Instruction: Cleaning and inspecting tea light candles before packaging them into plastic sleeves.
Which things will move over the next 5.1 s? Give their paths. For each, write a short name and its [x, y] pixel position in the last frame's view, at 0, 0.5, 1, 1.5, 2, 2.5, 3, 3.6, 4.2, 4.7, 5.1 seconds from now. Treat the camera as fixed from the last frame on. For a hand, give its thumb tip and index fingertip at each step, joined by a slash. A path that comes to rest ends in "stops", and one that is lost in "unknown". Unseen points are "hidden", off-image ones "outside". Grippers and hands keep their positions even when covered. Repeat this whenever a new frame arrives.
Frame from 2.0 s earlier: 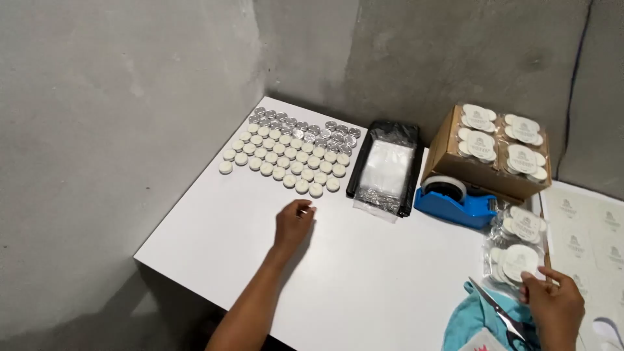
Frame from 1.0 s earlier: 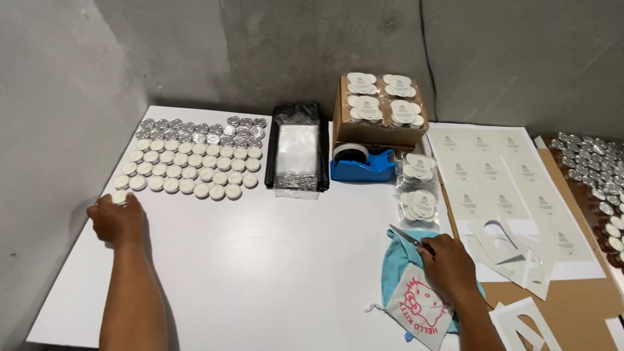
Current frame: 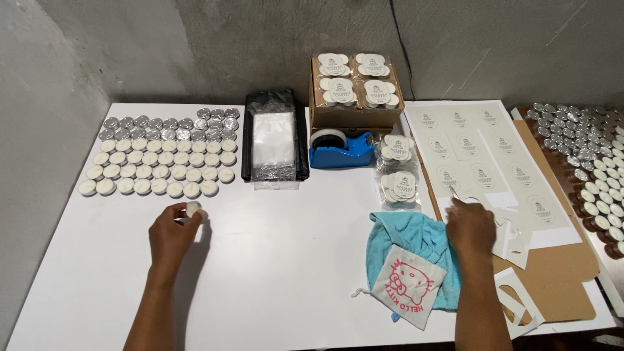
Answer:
black-handled scissors: [460, 204] [472, 220] stops
blue Hello Kitty cloth: [411, 263] [411, 263] [407, 265] [361, 255] [352, 249] [350, 245] [346, 247] [350, 246] [359, 246] [425, 263] [437, 264]
white tea light candle: [192, 208] [237, 204] [266, 207] [296, 225] [298, 233] [301, 235] [300, 234] [302, 230] [304, 230] [324, 202] [356, 178]
left hand: [198, 215]/[185, 209] [242, 210]/[231, 202] [270, 215]/[265, 204] [298, 235]/[295, 217] [300, 243]/[301, 227] [300, 242]/[300, 228] [300, 243]/[300, 226] [301, 237]/[296, 220] [304, 242]/[300, 221] [323, 210]/[322, 192] [359, 186]/[351, 168]
right hand: [448, 212]/[451, 204] [404, 219]/[401, 211] [364, 243]/[362, 236] [326, 229]/[315, 218] [305, 241]/[300, 223] [305, 243]/[299, 222] [305, 242]/[299, 222] [309, 239]/[302, 228] [309, 239]/[305, 224] [363, 250]/[359, 226] [377, 242]/[376, 227]

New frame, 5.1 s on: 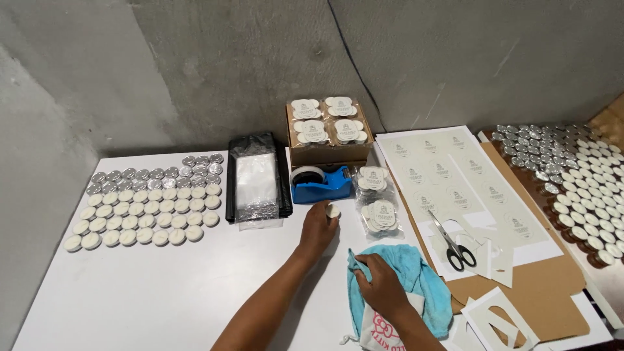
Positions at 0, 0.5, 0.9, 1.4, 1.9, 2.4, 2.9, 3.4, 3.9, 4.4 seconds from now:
blue Hello Kitty cloth: [400, 291] [396, 275] [389, 265] [386, 266] [366, 284] [348, 288] [338, 287] [337, 287] [341, 287] [342, 287]
white tea light candle: [194, 233] [194, 233] [194, 233] [198, 232] [247, 256] [277, 268] [279, 279] [278, 278] [286, 270] [287, 271]
left hand: [337, 218]/[329, 201] [289, 240]/[283, 233] [205, 234]/[187, 225] [206, 233]/[191, 228] [254, 260]/[247, 252] [278, 274]/[277, 264] [280, 283]/[284, 277] [279, 281]/[282, 279] [285, 278]/[284, 264] [286, 278]/[284, 265]
right hand: [358, 273]/[356, 258] [359, 270]/[356, 257] [357, 268]/[356, 257] [356, 270]/[352, 258] [318, 292]/[310, 276] [300, 269]/[292, 257] [285, 283]/[280, 261] [285, 288]/[280, 264] [293, 277]/[286, 266] [295, 281]/[289, 261]

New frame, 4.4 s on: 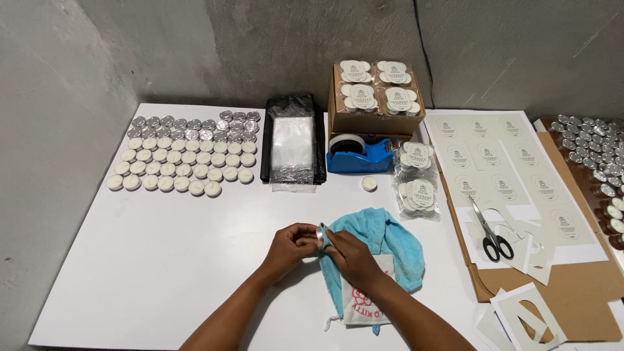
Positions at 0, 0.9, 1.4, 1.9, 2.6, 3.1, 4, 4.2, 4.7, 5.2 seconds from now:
blue Hello Kitty cloth: [375, 261] [425, 275] [426, 270] [415, 250] [412, 247] [389, 258] [369, 257] stops
white tea light candle: [321, 238] [353, 185] stops
white tea light candle: [213, 189] [213, 189] [213, 189] [213, 189] [216, 191] [252, 203] [313, 231] stops
left hand: [320, 245]/[319, 232] [357, 193]/[348, 172] [334, 213]/[331, 199] [227, 196]/[216, 187] [222, 194]/[208, 188] [258, 208]/[248, 199] [313, 238]/[311, 225] stops
right hand: [327, 249]/[324, 229] [375, 254]/[373, 236] [373, 253]/[371, 232] [374, 247]/[371, 231] [373, 247]/[367, 232] [343, 243]/[335, 228] [323, 239]/[316, 227] [321, 240]/[315, 221] [318, 239]/[313, 221] [323, 241]/[316, 224]

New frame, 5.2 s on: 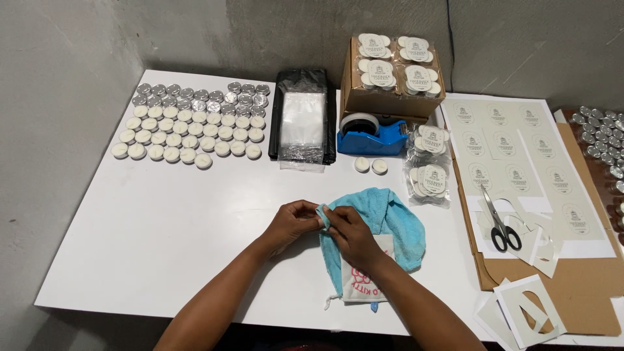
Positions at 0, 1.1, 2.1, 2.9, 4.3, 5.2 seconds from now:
blue Hello Kitty cloth: [376, 242] [429, 257] [428, 248] [414, 214] [410, 254] [397, 247]
white tea light candle: [321, 216] [362, 190] [383, 182] stops
white tea light candle: [203, 161] [203, 161] [203, 161] [203, 161] [317, 202] [335, 224]
left hand: [324, 223]/[321, 210] [368, 198]/[359, 179] [321, 194]/[317, 184] [210, 167]/[193, 155] [317, 211]/[318, 193] [334, 233]/[338, 215]
right hand: [331, 226]/[325, 208] [383, 231]/[381, 215] [386, 229]/[383, 212] [386, 220]/[385, 206] [358, 235]/[354, 219] [347, 230]/[335, 218]

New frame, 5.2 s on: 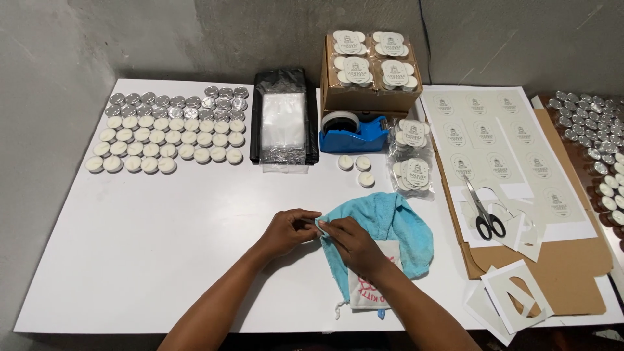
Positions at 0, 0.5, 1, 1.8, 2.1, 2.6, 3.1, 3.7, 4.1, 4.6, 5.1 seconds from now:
blue Hello Kitty cloth: [380, 247] [380, 247] [381, 249] [379, 249] [383, 253] [413, 255] [417, 253] [417, 247] [411, 235] [413, 241] [413, 256]
white tea light candle: [319, 227] [323, 226] [322, 225] [322, 227] [325, 227] [340, 187] [350, 177] stops
clear plastic sleeve: hidden hidden hidden hidden hidden hidden hidden [284, 137] [283, 139] [282, 171] [287, 205]
clear plastic sleeve: hidden hidden hidden hidden hidden hidden hidden hidden hidden [284, 163] [307, 206]
left hand: [318, 236]/[321, 217] [317, 238]/[321, 214] [320, 235]/[320, 213] [319, 239]/[319, 219] [324, 237]/[323, 218] [343, 196]/[337, 178] [352, 188]/[346, 169] [267, 170]/[278, 156] [271, 159]/[275, 144] [273, 187]/[279, 188] [304, 218]/[295, 230]
right hand: [330, 232]/[317, 222] [332, 229]/[324, 213] [326, 232]/[322, 216] [327, 237]/[324, 215] [331, 239]/[328, 227] [361, 231]/[359, 220] [363, 232]/[360, 218] [364, 230]/[361, 220] [364, 229]/[363, 222] [362, 229]/[363, 211] [325, 205]/[327, 200]

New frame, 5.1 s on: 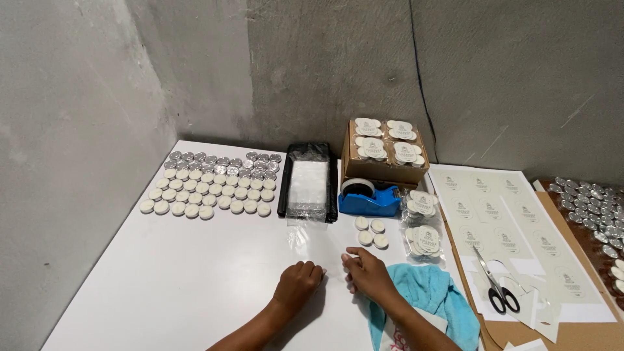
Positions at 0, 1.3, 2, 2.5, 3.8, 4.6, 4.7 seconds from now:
white tea light candle: [381, 241] [381, 241] [381, 241] [381, 241] [381, 241] [344, 276] [343, 277]
clear plastic sleeve: [308, 253] [295, 276] [307, 286] [320, 290] stops
clear plastic sleeve: [327, 255] [315, 215] [306, 202] [310, 196] stops
left hand: [322, 269]/[313, 279] [311, 302]/[299, 304] [317, 290]/[322, 269] [319, 273]/[319, 271] [317, 261]/[317, 253] [325, 262]/[324, 258] [324, 261]/[325, 258]
right hand: [343, 255]/[345, 252] [347, 223]/[341, 219] [326, 203]/[332, 202] [344, 267]/[340, 262] [380, 248]/[390, 239] [355, 281]/[346, 264] [356, 277]/[346, 266]

